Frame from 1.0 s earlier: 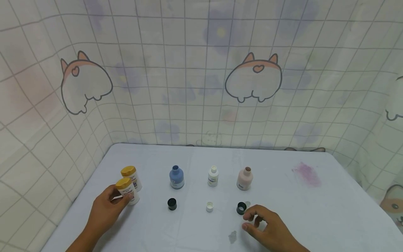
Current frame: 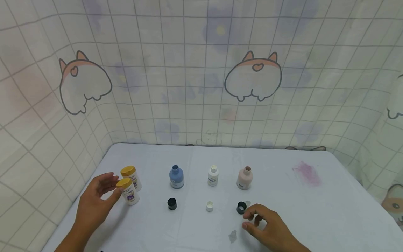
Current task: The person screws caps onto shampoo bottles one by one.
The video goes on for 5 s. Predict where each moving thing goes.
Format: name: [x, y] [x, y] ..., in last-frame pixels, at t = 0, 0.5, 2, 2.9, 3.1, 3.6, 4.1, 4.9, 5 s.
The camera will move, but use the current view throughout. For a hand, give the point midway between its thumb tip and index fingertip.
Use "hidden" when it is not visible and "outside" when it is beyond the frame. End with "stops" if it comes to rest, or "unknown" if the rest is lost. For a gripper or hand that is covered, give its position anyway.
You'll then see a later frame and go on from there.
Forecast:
left hand: [122, 179] [126, 175] [150, 177] [164, 179] [165, 179] [168, 178] [171, 176] [174, 174] [175, 173]
right hand: [242, 217] [240, 215] [228, 209] [217, 205] [213, 203] [204, 201] [196, 200] [184, 200] [183, 200]

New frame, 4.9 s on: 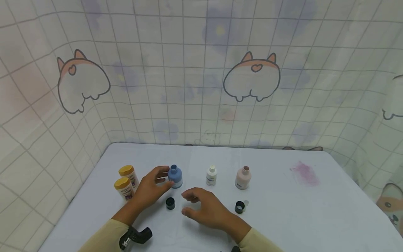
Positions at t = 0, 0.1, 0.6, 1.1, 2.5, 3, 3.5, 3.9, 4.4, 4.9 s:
blue shampoo bottle: [175, 177] [175, 177] [175, 177] [175, 177] [175, 177] [174, 179] [175, 183] [175, 189] [175, 193] [176, 196]
black bottle cap: [170, 203] [170, 203] [170, 203] [170, 203] [171, 202] [176, 205] [183, 208] [191, 210] [199, 210] [205, 211]
left hand: [173, 173] [173, 173] [174, 172] [175, 172] [176, 173] [176, 175] [177, 180] [177, 185] [177, 190] [178, 192]
right hand: [183, 200] [181, 200] [176, 200] [173, 197] [171, 199] [175, 202] [183, 206] [190, 208] [197, 209] [203, 209]

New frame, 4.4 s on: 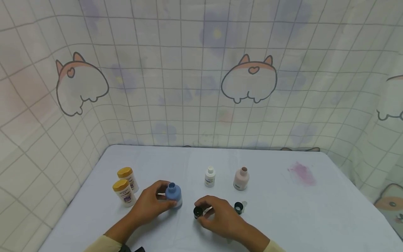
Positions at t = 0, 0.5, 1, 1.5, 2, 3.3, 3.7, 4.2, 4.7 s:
blue shampoo bottle: [174, 195] [174, 197] [178, 201] [183, 208] [191, 213] [207, 221] stops
black bottle cap: [198, 211] [204, 212] [209, 212] [215, 214] [219, 215] [223, 214] [222, 216] stops
left hand: [175, 191] [177, 194] [180, 197] [184, 203] [193, 208] [207, 217] stops
right hand: [196, 210] [202, 210] [206, 210] [212, 212] [215, 212] stops

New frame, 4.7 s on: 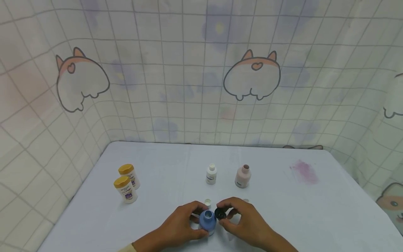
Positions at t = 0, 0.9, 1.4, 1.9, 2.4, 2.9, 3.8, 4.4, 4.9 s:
black bottle cap: [220, 213] [219, 213] [219, 211] [214, 210] [210, 210] stops
right hand: [217, 211] [215, 210] [213, 209] [209, 208] stops

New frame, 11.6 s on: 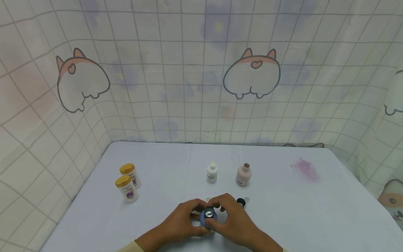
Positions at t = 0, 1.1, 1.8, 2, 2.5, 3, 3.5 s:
blue shampoo bottle: [208, 220] [208, 219] [209, 220] [208, 220] [208, 219] [204, 216] [198, 212]
black bottle cap: [209, 213] [209, 212] [209, 213] [209, 213] [208, 212] [203, 210] [198, 205]
left hand: [209, 215] [209, 215] [210, 215] [210, 215] [209, 214] [205, 212] [200, 207]

